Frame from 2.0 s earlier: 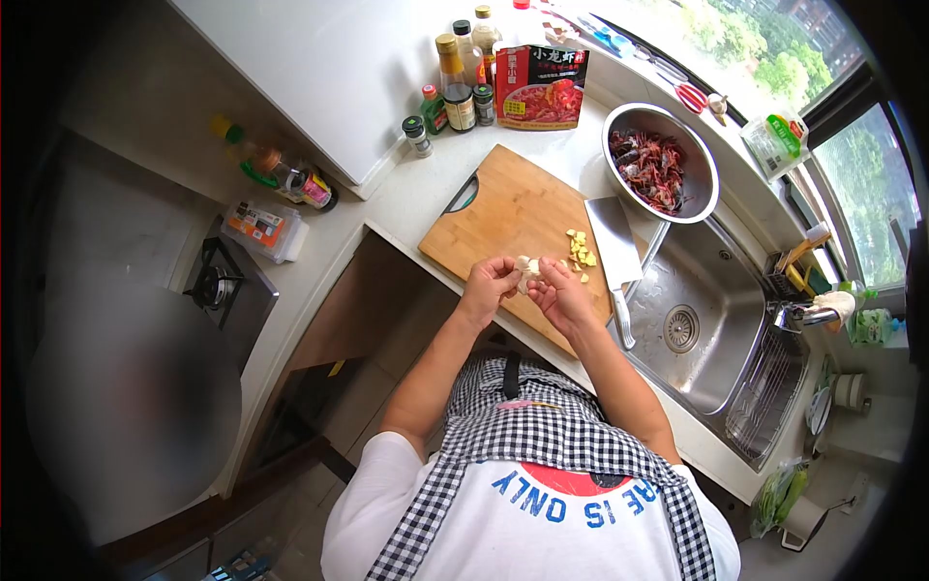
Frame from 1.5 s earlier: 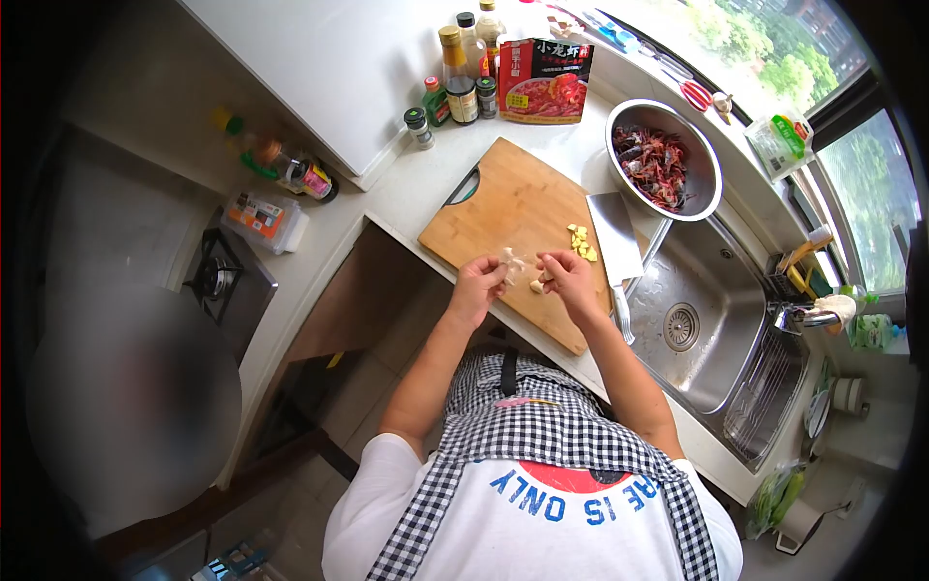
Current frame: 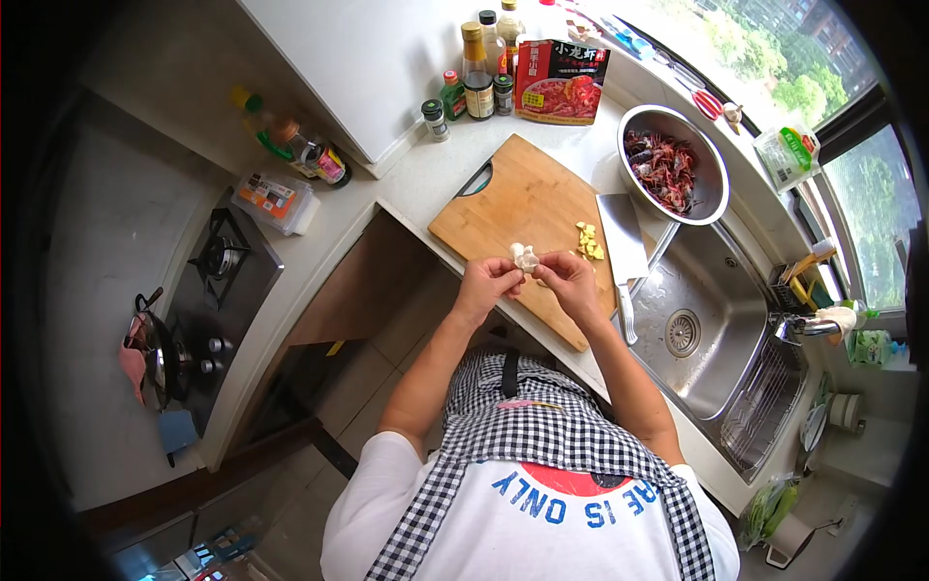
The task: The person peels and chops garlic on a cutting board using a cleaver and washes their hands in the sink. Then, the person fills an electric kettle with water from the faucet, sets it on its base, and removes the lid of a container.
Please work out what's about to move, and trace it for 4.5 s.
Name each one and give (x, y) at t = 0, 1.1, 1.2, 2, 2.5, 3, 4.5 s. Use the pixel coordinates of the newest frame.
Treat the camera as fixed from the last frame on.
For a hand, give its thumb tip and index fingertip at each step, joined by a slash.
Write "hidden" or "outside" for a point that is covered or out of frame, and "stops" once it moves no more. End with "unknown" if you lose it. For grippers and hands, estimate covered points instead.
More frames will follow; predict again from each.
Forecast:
plump garlic clove: (518, 251) (547, 284) hidden hidden hidden hidden hidden
papery garlic skins: (527, 267) (521, 271) (520, 267) (509, 264) (509, 268) (509, 270) (507, 258)
left hand: (520, 272)/(525, 271) (524, 253)/(528, 257) (520, 253)/(527, 255) (531, 265)/(530, 252) (530, 272)/(533, 257) (527, 277)/(528, 262) (525, 258)/(525, 259)

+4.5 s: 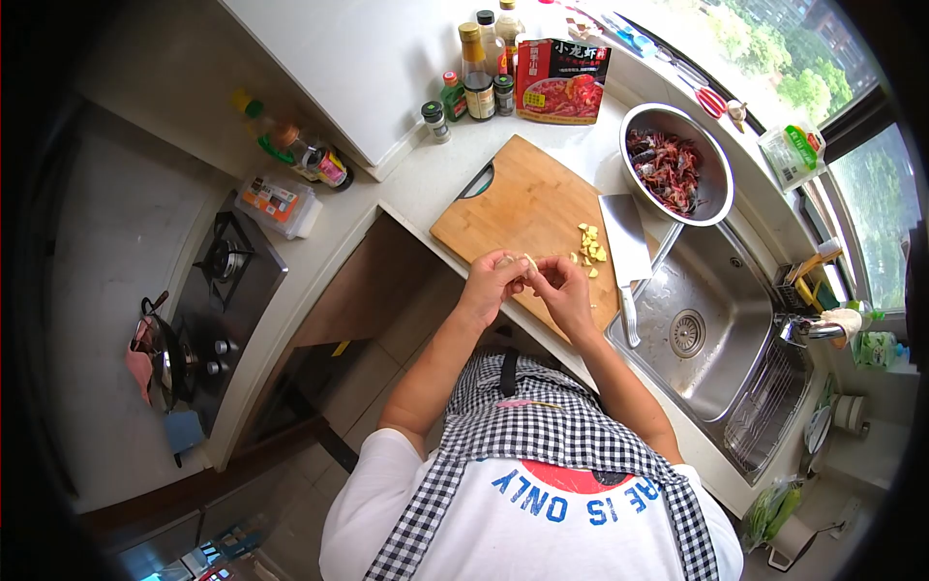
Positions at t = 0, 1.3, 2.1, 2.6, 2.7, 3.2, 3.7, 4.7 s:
papery garlic skins: (507, 261) (507, 268) (514, 271) (521, 272) (522, 273) (527, 268) (530, 276) (485, 273)
left hand: (524, 261)/(525, 262) (526, 266)/(526, 271) (534, 267)/(537, 270) (541, 269)/(542, 264) (540, 270)/(541, 264) (544, 262)/(539, 262) (541, 264)/(536, 261) (495, 274)/(494, 276)
right hand: (533, 269)/(535, 268) (548, 264)/(543, 267) (544, 268)/(545, 262) (550, 271)/(556, 265) (551, 271)/(555, 265) (551, 271)/(555, 263) (553, 266)/(548, 260) (538, 271)/(540, 265)

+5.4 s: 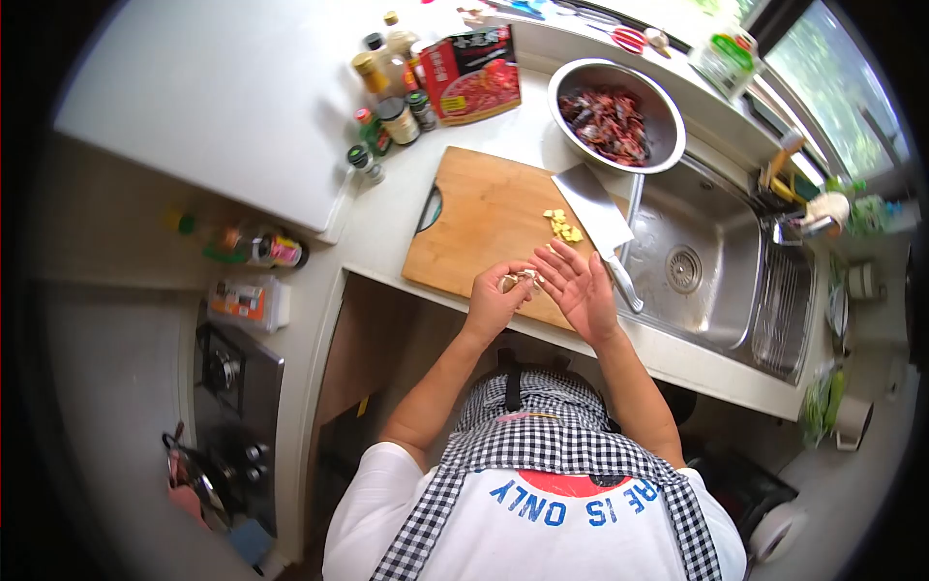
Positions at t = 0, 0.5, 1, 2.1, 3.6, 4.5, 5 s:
papery garlic skins: (514, 280) (509, 326) (644, 383) (685, 400) hidden hidden hidden
left hand: (531, 279)/(532, 271) (527, 325)/(527, 320) (642, 381)/(648, 376) (697, 394)/(684, 398) (699, 420)/(691, 429) (695, 297)/(703, 309) (718, 243)/(722, 254)
right hand: (597, 252)/(553, 245) (553, 283)/(550, 256) (667, 376)/(662, 365) (611, 481)/(607, 478) (658, 496)/(657, 492) (777, 272)/(794, 261) (788, 256)/(792, 243)

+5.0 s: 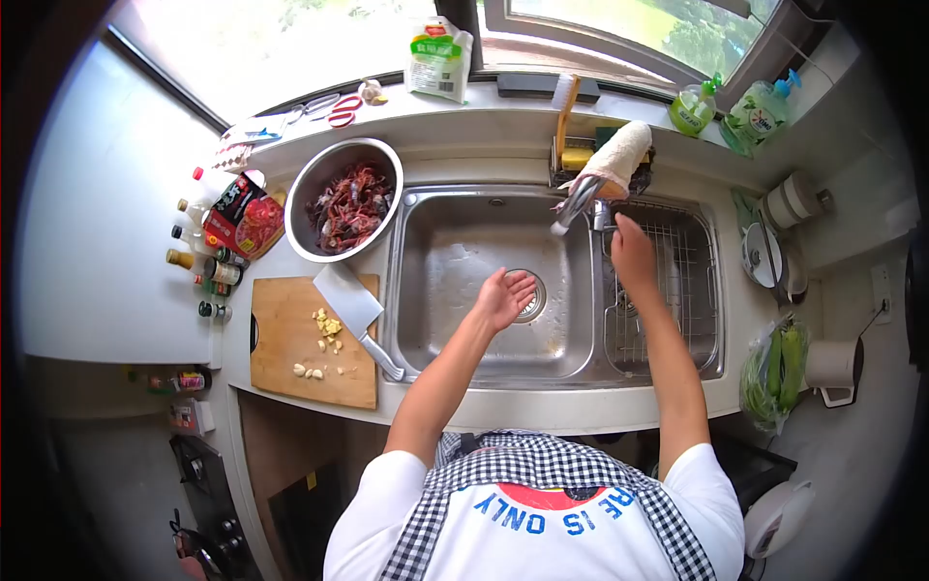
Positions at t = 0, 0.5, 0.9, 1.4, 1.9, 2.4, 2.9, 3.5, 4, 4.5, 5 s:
left hand: (504, 268)/(527, 273) (539, 234)/(552, 240) (489, 287)/(502, 289) (481, 289)/(491, 291) (473, 308)/(482, 319) (524, 302)/(539, 303) (524, 267)/(537, 257) (534, 251)/(547, 243) (525, 253)/(547, 247) (568, 265)/(565, 283) (522, 315)/(504, 313)
right hand: (617, 236)/(619, 216) (574, 289)/(581, 267) (515, 250)/(513, 273) (499, 269)/(500, 288) (495, 282)/(500, 306) (514, 299)/(523, 315) (533, 209)/(507, 215) (533, 200)/(512, 208) (518, 259)/(510, 277) (547, 317)/(542, 319) (560, 307)/(553, 305)

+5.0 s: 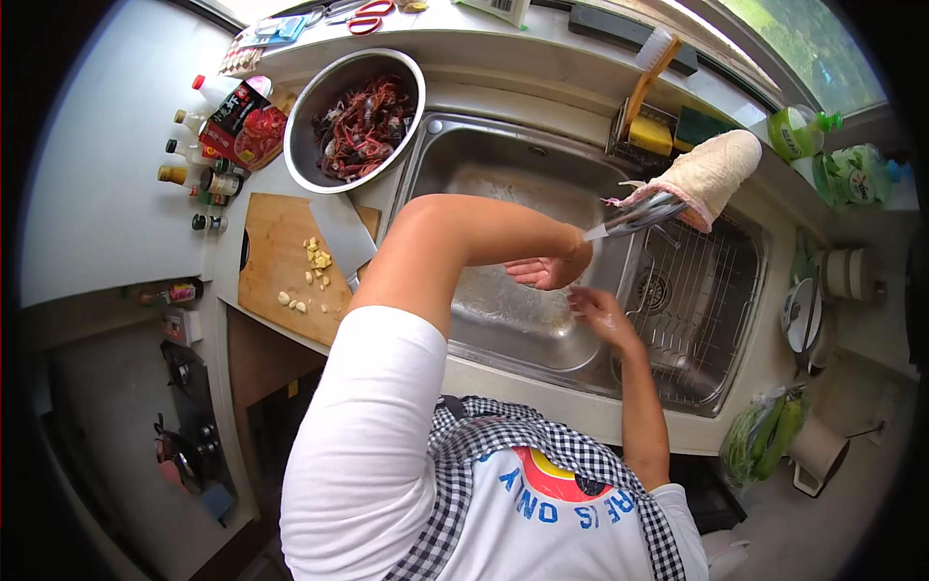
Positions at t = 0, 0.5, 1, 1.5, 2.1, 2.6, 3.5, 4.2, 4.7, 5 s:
left hand: (533, 294)/(514, 283) (580, 253)/(567, 247) (491, 289)/(490, 286) (511, 312)/(511, 302) (490, 322)/(479, 304) (497, 322)/(494, 312) (500, 229)/(513, 218) (530, 231)/(544, 235) (469, 235)/(487, 223) (452, 252)/(465, 253)
right hand: (578, 297)/(571, 289) (666, 251)/(649, 247) (684, 232)/(663, 237) (529, 333)/(536, 312) (547, 310)/(548, 294) (681, 229)/(692, 211) (526, 210)/(514, 221) (567, 203)/(555, 212) (503, 221)/(492, 230) (545, 216)/(530, 225)

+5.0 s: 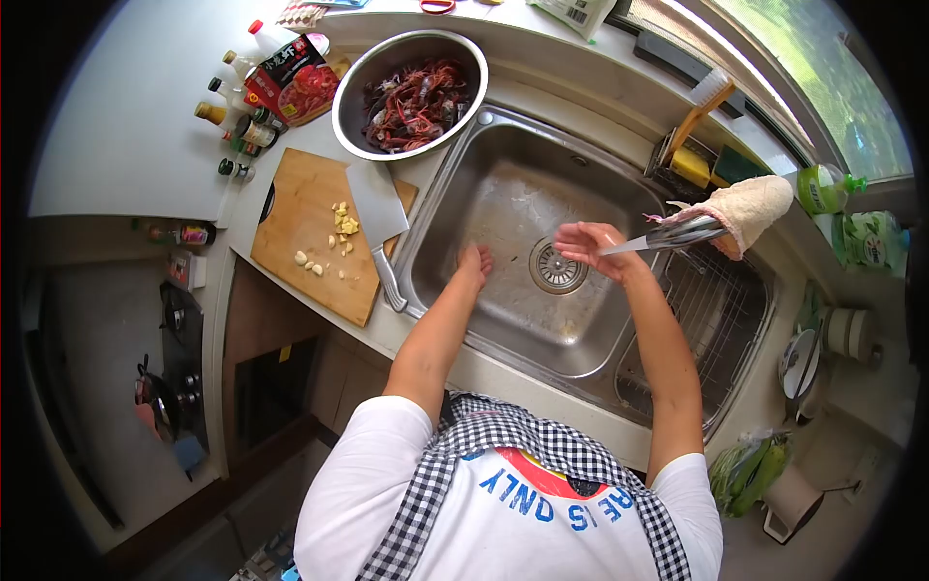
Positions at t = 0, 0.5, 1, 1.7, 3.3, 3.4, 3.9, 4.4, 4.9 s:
left hand: (477, 244)/(489, 247) (545, 254)/(548, 258) (594, 240)/(593, 250) (615, 267)/(607, 274) (497, 315)/(500, 305) (484, 324)/(488, 309) (458, 307)/(463, 299) (296, 266)/(297, 253) (300, 266)/(299, 253)
right hand: (580, 223)/(563, 230) (578, 230)/(565, 239) (627, 253)/(615, 256) (713, 253)/(698, 261) (546, 291)/(548, 274) (526, 296)/(531, 282) (526, 288)/(529, 277) (375, 276)/(379, 248) (350, 279)/(357, 271)

